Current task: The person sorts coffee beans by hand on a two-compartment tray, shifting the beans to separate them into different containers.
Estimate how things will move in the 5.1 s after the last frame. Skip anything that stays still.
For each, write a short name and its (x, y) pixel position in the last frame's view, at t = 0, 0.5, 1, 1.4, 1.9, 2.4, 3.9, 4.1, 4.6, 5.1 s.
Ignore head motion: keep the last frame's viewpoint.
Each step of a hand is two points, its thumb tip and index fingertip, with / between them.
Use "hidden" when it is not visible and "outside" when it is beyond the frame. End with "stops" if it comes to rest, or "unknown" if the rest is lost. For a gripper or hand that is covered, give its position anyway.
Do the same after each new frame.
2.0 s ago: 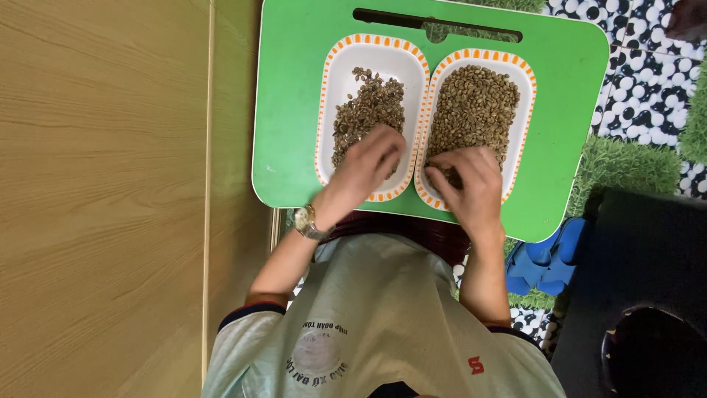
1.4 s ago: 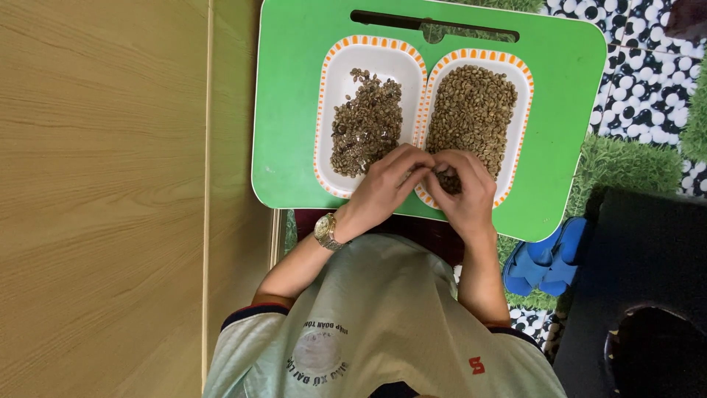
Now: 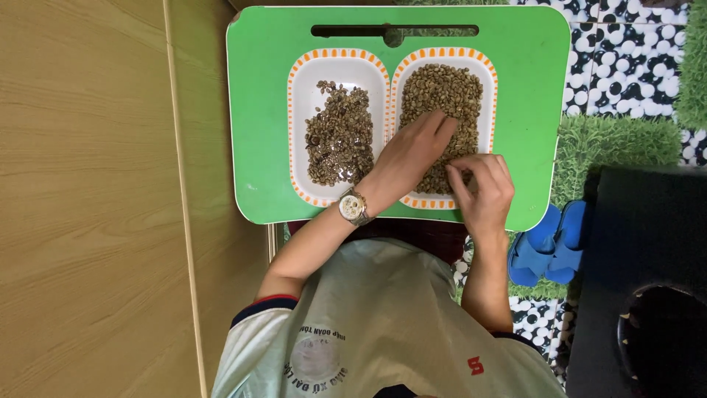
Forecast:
left hand: (430, 126)/(449, 126) (373, 119)/(381, 107) (317, 97)/(323, 84) (329, 95)/(330, 91) (329, 97)/(330, 92) (416, 158)/(423, 154) (366, 163)/(364, 151) (364, 166)/(361, 156) (362, 176)/(355, 168) (362, 174)/(355, 168)
right hand: (452, 164)/(455, 164) (442, 165)/(448, 160) (441, 164)/(446, 158) (440, 166)/(446, 159) (440, 165)/(446, 159) (440, 163)/(443, 161) (408, 167)/(413, 156) (379, 179)/(380, 167) (367, 178)/(372, 167) (368, 174)/(371, 164)

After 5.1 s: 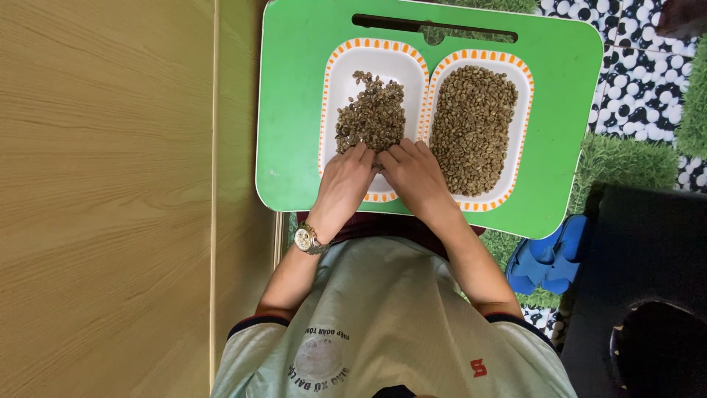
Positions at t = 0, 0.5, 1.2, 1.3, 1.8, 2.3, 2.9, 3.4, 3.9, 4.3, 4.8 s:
left hand: (376, 170)/(369, 164) (377, 170)/(369, 165) (381, 167)/(371, 164) (381, 167)/(372, 164) (380, 166)/(372, 165) (386, 163)/(373, 170) (414, 177)/(406, 176) (412, 182)/(404, 180) (395, 171)/(381, 153) (384, 162)/(376, 154) (381, 162)/(378, 159)
right hand: (382, 171)/(386, 161) (383, 169)/(386, 162) (383, 164)/(387, 162) (383, 164)/(386, 161) (384, 160)/(385, 163) (398, 161)/(397, 157) (419, 174)/(423, 172) (410, 186)/(412, 182) (474, 168)/(478, 164) (434, 170)/(438, 158) (390, 166)/(393, 152)

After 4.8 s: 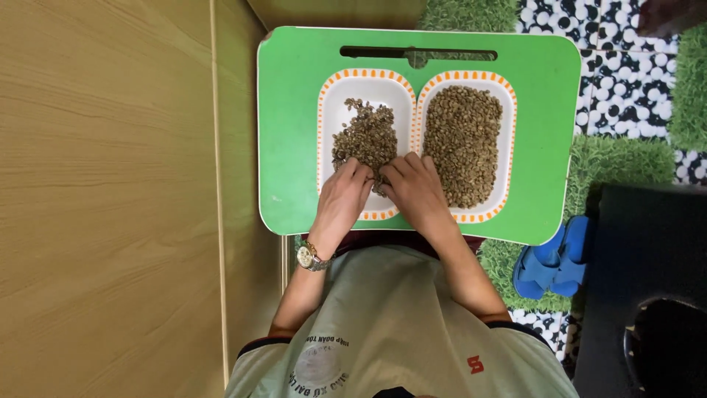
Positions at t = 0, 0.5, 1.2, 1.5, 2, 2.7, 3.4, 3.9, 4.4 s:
left hand: (372, 181)/(369, 179) (371, 176)/(372, 173) (375, 179)/(372, 182) (374, 181)/(373, 177) (378, 181)/(366, 188) (406, 183)/(398, 169) (359, 173)/(356, 170) (365, 173)/(357, 176) (361, 177)/(357, 177)
right hand: (382, 185)/(383, 171) (381, 183)/(381, 177) (381, 175)/(379, 175) (381, 173)/(379, 177) (401, 173)/(396, 169) (443, 169)/(448, 162) (375, 178)/(371, 165) (371, 173)/(372, 171) (378, 172)/(373, 168)

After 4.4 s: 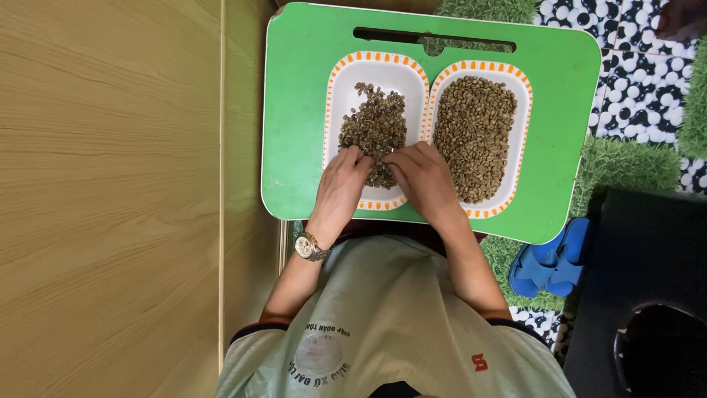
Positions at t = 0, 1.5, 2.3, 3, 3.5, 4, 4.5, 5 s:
left hand: (372, 167)/(368, 167) (393, 175)/(385, 162) (380, 177)/(377, 172) (379, 166)/(381, 165) (400, 166)/(405, 158) (442, 169)/(447, 153) (339, 111)/(347, 95) (343, 103)/(348, 90)
right hand: (390, 164)/(386, 159) (437, 171)/(438, 163) (386, 171)/(391, 169) (388, 162)/(391, 164) (428, 160)/(426, 156) (467, 158)/(460, 151) (460, 165)/(457, 155) (460, 166)/(458, 155)

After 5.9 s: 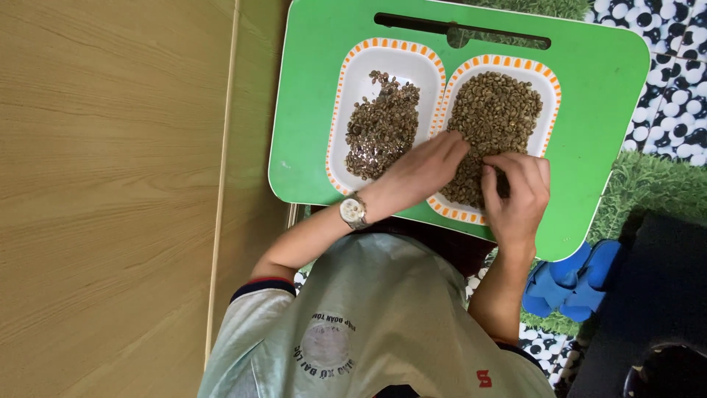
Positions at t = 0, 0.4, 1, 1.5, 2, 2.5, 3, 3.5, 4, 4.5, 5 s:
small pile of dark coffee beans: (382, 128) (382, 128) (400, 127) (407, 136) (399, 153) (385, 145) (376, 139) (387, 145) stops
left hand: (454, 156)/(463, 149) (407, 142)/(408, 134) (398, 137)/(398, 114) (392, 142)/(403, 122) (378, 143)/(386, 131) (363, 158)/(367, 148) (361, 154)/(364, 144) (362, 155)/(365, 145) (365, 155)/(367, 145) (366, 149)/(374, 152) (365, 149)/(373, 152)
right hand: (488, 165)/(486, 162) (462, 154)/(465, 143) (406, 124)/(410, 111) (419, 96)/(421, 86) (409, 142)/(396, 127) (392, 121)/(380, 112) (400, 127)/(391, 117) (383, 126)/(377, 116) (389, 125)/(379, 115) (389, 124)/(384, 121) (449, 147)/(448, 141)

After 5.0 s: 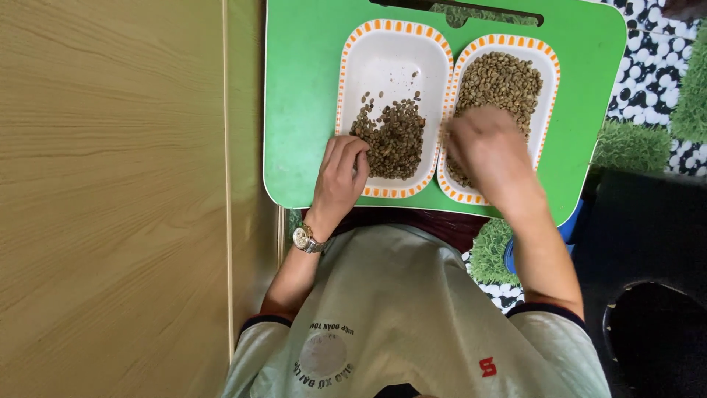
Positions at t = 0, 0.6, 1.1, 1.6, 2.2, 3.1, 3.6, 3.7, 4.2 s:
left hand: (361, 146)/(370, 149) (360, 148)/(370, 150) (360, 150)/(369, 150) (375, 145)/(380, 136) (386, 132)/(384, 132) (381, 136)/(390, 131) (387, 135)/(390, 134) stops
right hand: (448, 137)/(447, 132) (376, 123)/(368, 120) (433, 134)/(435, 132) (399, 134)/(401, 128) (401, 132)/(399, 130) (464, 138)/(461, 128) (405, 137)/(407, 132) (406, 137)/(406, 134) (450, 136)/(446, 132)

